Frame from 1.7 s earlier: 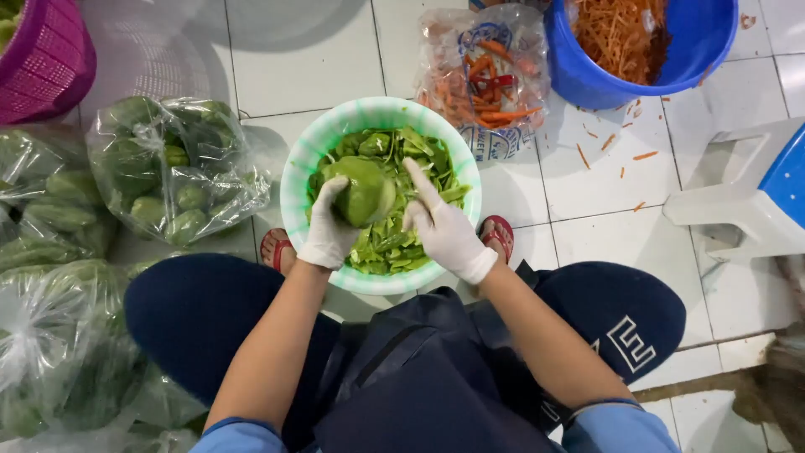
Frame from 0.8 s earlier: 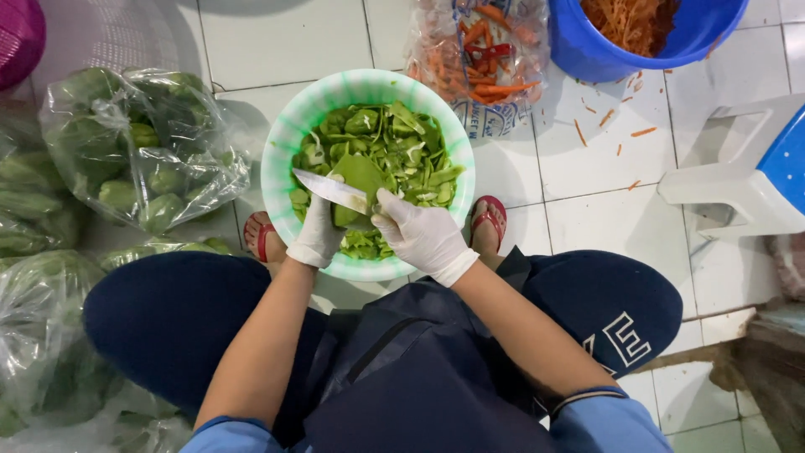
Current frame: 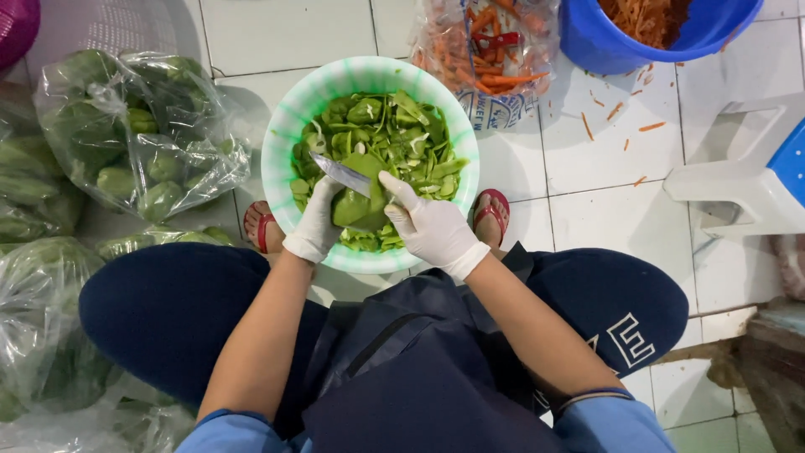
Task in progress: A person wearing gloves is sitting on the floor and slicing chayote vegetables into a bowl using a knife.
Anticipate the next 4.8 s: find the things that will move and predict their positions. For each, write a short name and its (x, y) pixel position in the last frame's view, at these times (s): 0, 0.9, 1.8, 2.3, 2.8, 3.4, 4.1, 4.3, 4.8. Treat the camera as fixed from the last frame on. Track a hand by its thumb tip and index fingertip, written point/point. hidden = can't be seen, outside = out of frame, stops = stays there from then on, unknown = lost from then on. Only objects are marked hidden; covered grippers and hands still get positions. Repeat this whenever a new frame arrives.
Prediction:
green chayote: (360, 191) (359, 191) (350, 178) (353, 175) (359, 181) (359, 193) (347, 176) (349, 174) (357, 180)
knife with pink handle: (365, 189) (368, 179) (364, 199) (364, 203) (365, 195) (367, 181) (359, 208) (357, 210) (357, 202)
left hand: (347, 173)/(355, 165) (360, 192)/(348, 151) (332, 167)/(344, 161) (353, 188)/(343, 163) (359, 194)/(348, 159) (356, 193)/(353, 154) (313, 167)/(343, 163) (318, 166)/(344, 164) (336, 168)/(353, 169)
right hand: (392, 211)/(381, 178) (393, 201)/(393, 157) (380, 211)/(381, 172) (383, 219)/(374, 176) (381, 211)/(380, 167) (389, 202)/(381, 164) (374, 223)/(371, 178) (375, 224)/(368, 179) (372, 220)/(368, 185)

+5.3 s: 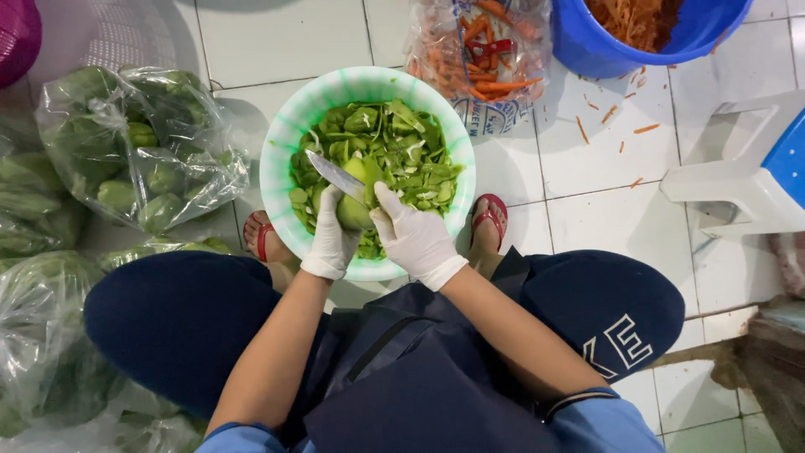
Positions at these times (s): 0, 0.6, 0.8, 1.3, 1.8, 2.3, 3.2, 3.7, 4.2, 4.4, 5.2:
green chayote: (356, 195) (355, 206) (355, 210) (373, 212) (345, 191) (348, 198) (338, 192) (362, 220) (354, 196) (346, 189) (353, 195)
knife with pink handle: (361, 194) (363, 182) (366, 182) (398, 174) (354, 217) (354, 204) (358, 202) (371, 186) (402, 192) (369, 217) (357, 206)
left hand: (343, 184)/(353, 181) (340, 183)/(347, 175) (345, 188)/(350, 179) (371, 203)/(367, 184) (325, 177)/(338, 175) (330, 177)/(351, 177) (317, 167)/(339, 167) (352, 189)/(360, 185) (333, 175)/(350, 175) (326, 173)/(338, 171) (332, 174)/(347, 174)
right hand: (376, 216)/(378, 187) (384, 209)/(374, 164) (390, 211)/(378, 163) (408, 159)/(405, 203) (366, 232)/(363, 185) (366, 225)/(366, 201) (377, 223)/(372, 181) (377, 201)/(375, 157) (406, 180)/(409, 213) (374, 227)/(381, 176) (370, 227)/(377, 187)

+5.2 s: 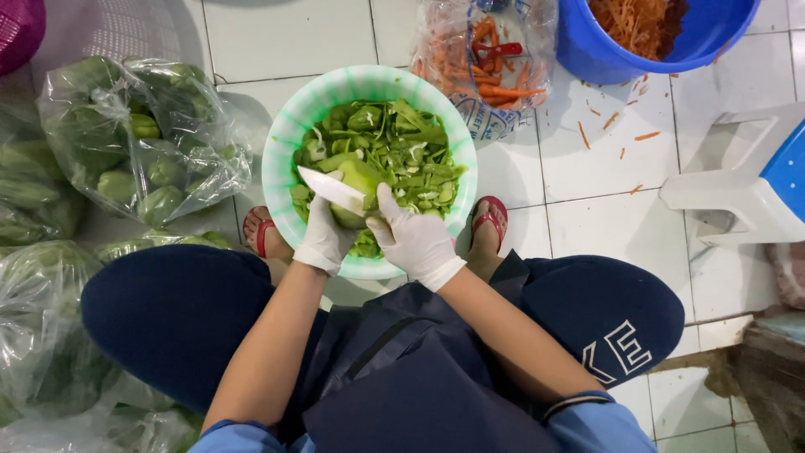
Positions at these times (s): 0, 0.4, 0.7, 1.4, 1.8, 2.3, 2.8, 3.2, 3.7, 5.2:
knife with pink handle: (360, 204) (359, 206) (365, 209) (362, 207) (365, 193) (364, 194) (401, 173) (374, 206) (385, 188) (367, 195)
left hand: (336, 171)/(350, 172) (343, 170)/(351, 169) (336, 159)/(348, 162) (343, 175)/(352, 174) (343, 178)/(355, 169) (353, 196)/(352, 172) (360, 202)/(341, 167) (379, 213)/(367, 178) (334, 174)/(344, 170) (343, 179)/(358, 177)
right hand: (372, 225)/(380, 185) (378, 228)/(377, 188) (385, 226)/(384, 179) (385, 228)/(383, 192) (392, 214)/(382, 179) (390, 217)/(382, 177) (412, 189)/(406, 174) (384, 220)/(384, 173) (397, 199)/(392, 171) (387, 221)/(389, 191)

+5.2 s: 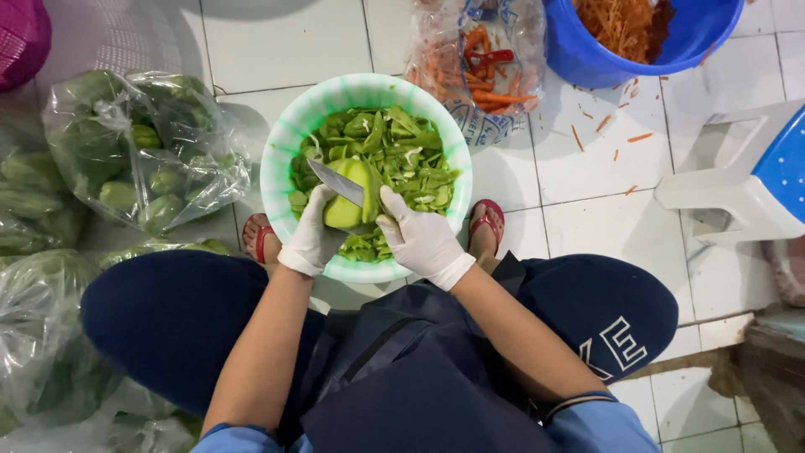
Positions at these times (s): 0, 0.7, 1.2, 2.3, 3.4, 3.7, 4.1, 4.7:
green chayote: (350, 194) (359, 206) (353, 210) (364, 213) (351, 195) (353, 198) (355, 197) (358, 193)
knife with pink handle: (362, 198) (367, 199) (364, 198) (387, 190) (358, 215) (383, 194) (362, 214) (363, 210)
left hand: (339, 182)/(353, 180) (367, 208)/(361, 176) (361, 210)/(357, 174) (383, 246)/(368, 193) (318, 174)/(339, 174) (335, 169)/(344, 182) (343, 174)/(350, 176) (350, 181)/(354, 180)
right hand: (382, 222)/(384, 193) (391, 225)/(388, 171) (391, 223)/(382, 184) (385, 200)/(393, 200) (372, 232)/(369, 186) (396, 206)/(394, 174) (371, 228)/(370, 184) (373, 226)/(374, 183)

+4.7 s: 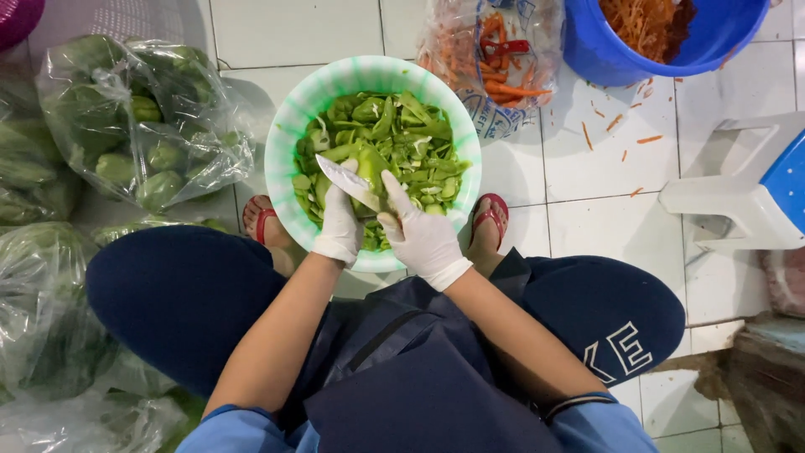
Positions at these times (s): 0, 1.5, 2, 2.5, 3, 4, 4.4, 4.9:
green chayote: (366, 181) (354, 180) (369, 201) (373, 207) (359, 177) (365, 176) (365, 181) (362, 187)
knife with pink handle: (372, 200) (381, 196) (379, 176) (417, 188) (369, 213) (364, 190) (369, 186) (374, 187)
left hand: (359, 168)/(363, 168) (341, 159)/(352, 153) (370, 181)/(374, 161) (363, 191)/(372, 180) (337, 161)/(357, 158) (337, 153)/(357, 150) (352, 159)/(362, 149) (341, 162)/(353, 157)
right hand: (381, 216)/(385, 173) (396, 214)/(403, 167) (396, 203)/(395, 158) (421, 156)/(431, 201) (379, 229)/(383, 178) (378, 215)/(385, 184) (383, 215)/(388, 175) (388, 216)/(387, 175)

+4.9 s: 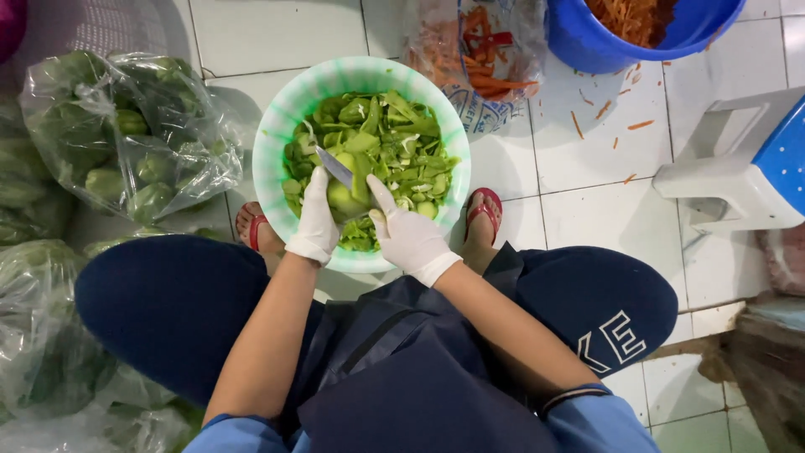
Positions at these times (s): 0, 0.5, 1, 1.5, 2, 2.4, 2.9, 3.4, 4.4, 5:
green chayote: (348, 187) (358, 209) (356, 210) (355, 212) (350, 203) (349, 204) (349, 200) (368, 220) (349, 190) (376, 202)
knife with pink handle: (358, 187) (369, 186) (367, 183) (365, 191) (388, 180) (361, 214) (358, 206) (372, 180) (364, 193) (396, 178)
left hand: (325, 164)/(338, 158) (356, 177)/(356, 166) (360, 191)/(353, 167) (375, 224)/(365, 186) (375, 214)/(351, 178) (370, 218)/(357, 179) (370, 225)/(359, 183) (387, 252)/(369, 189) (384, 215)/(363, 175) (398, 206)/(381, 174)
right hand: (374, 215)/(372, 175) (374, 208)/(376, 169) (376, 202)/(381, 171) (386, 230)/(375, 176) (385, 195)/(392, 190) (372, 224)/(366, 181) (369, 220)/(363, 175) (379, 198)/(378, 167) (380, 212)/(372, 168) (389, 183)/(404, 175)

